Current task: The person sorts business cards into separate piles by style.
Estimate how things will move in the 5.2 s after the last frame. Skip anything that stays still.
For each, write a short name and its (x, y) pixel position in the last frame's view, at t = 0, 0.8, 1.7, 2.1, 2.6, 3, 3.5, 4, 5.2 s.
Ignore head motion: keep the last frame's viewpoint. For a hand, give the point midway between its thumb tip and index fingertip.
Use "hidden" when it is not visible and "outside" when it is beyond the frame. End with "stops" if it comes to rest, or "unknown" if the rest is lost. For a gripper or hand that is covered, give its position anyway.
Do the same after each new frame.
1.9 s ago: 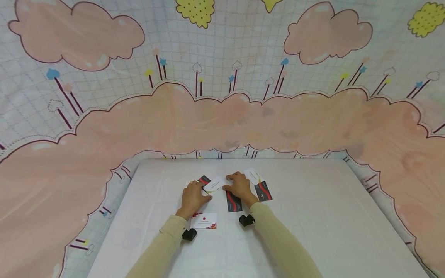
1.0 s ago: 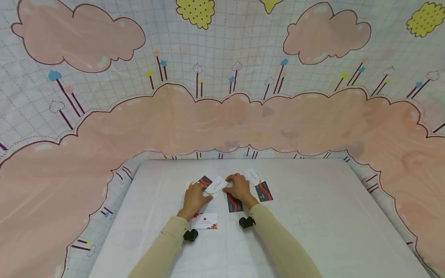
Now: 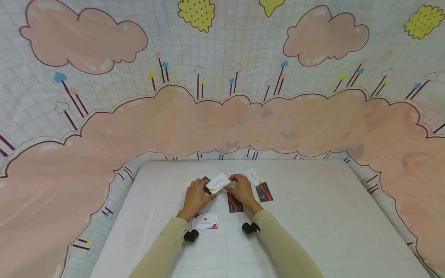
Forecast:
white business card with yellow curves: (218, 183) (222, 185) (225, 197) (230, 205) (233, 213) (236, 217) (236, 220) (237, 220) (232, 224)
left hand: (208, 190) (211, 190) (212, 200) (216, 207) (220, 215) (222, 219) (223, 222) (224, 222) (212, 212)
right hand: (222, 183) (228, 185) (229, 195) (234, 203) (238, 213) (240, 218) (240, 221) (241, 222) (241, 207)

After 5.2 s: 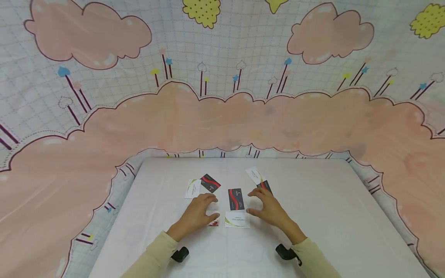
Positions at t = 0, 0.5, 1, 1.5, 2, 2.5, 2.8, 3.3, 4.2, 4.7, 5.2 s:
white business card with yellow curves: (193, 188) (193, 188) (193, 188) (193, 188) (193, 188) (193, 188) (193, 188) (193, 188) (194, 185) (196, 183) (200, 180)
left hand: (214, 208) (207, 204) (198, 200) (187, 196) (183, 195) (183, 195) (184, 195) (184, 195) (183, 193) (185, 190) (190, 189)
right hand: (243, 203) (234, 196) (223, 185) (213, 180) (205, 181) (199, 183) (197, 182) (196, 183) (199, 181) (200, 181) (203, 179)

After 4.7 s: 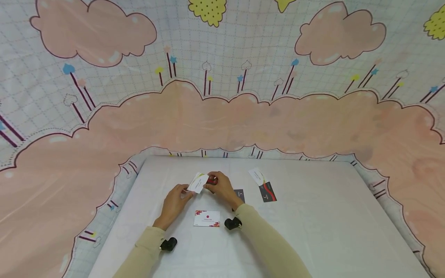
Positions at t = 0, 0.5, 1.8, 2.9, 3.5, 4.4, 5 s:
white business card with yellow curves: (198, 183) (202, 180) (215, 185) (231, 201) (238, 211) (241, 218) (240, 219)
left hand: (187, 190) (192, 188) (202, 190) (216, 203) (224, 212) (227, 218) (226, 219)
right hand: (202, 180) (205, 179) (219, 183) (234, 200) (241, 211) (245, 219) (244, 219)

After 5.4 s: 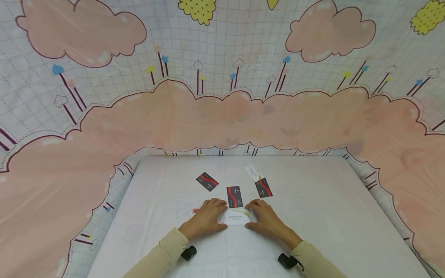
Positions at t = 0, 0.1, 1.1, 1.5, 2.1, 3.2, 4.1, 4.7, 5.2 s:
right hand: (240, 217) (240, 217) (248, 202) (255, 190) (261, 180) (257, 178) stops

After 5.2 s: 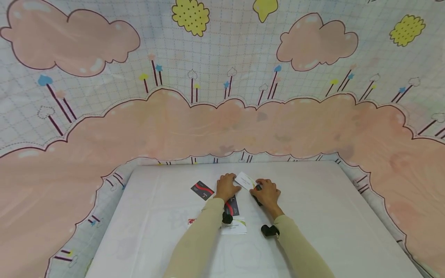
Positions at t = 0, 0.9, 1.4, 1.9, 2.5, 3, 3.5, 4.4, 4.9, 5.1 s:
white business card with yellow curves: (244, 181) (244, 182) (245, 180) (245, 183) (244, 186) (243, 190) (241, 200) (236, 215) (234, 221) (234, 223)
left hand: (234, 182) (234, 183) (234, 178) (235, 180) (233, 184) (231, 189) (227, 199) (221, 217) (219, 222) (219, 224)
right hand: (249, 185) (248, 187) (248, 185) (249, 188) (248, 191) (247, 194) (247, 203) (242, 217) (240, 222) (240, 224)

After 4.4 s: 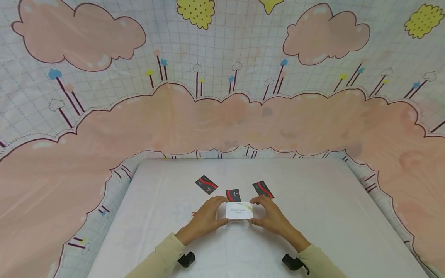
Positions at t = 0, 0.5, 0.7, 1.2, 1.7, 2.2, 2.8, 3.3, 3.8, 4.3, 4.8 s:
white business card with yellow curves: (239, 210) (237, 216) (237, 217) (237, 219) stops
left hand: (224, 211) (223, 217) (222, 218) (221, 220) (221, 220) (221, 219) (219, 214) (209, 198) (200, 190) (192, 183) (191, 183)
right hand: (245, 212) (243, 217) (243, 219) (242, 220) (242, 220) (242, 220) (245, 214) (244, 198) (233, 190) (220, 184) (211, 186)

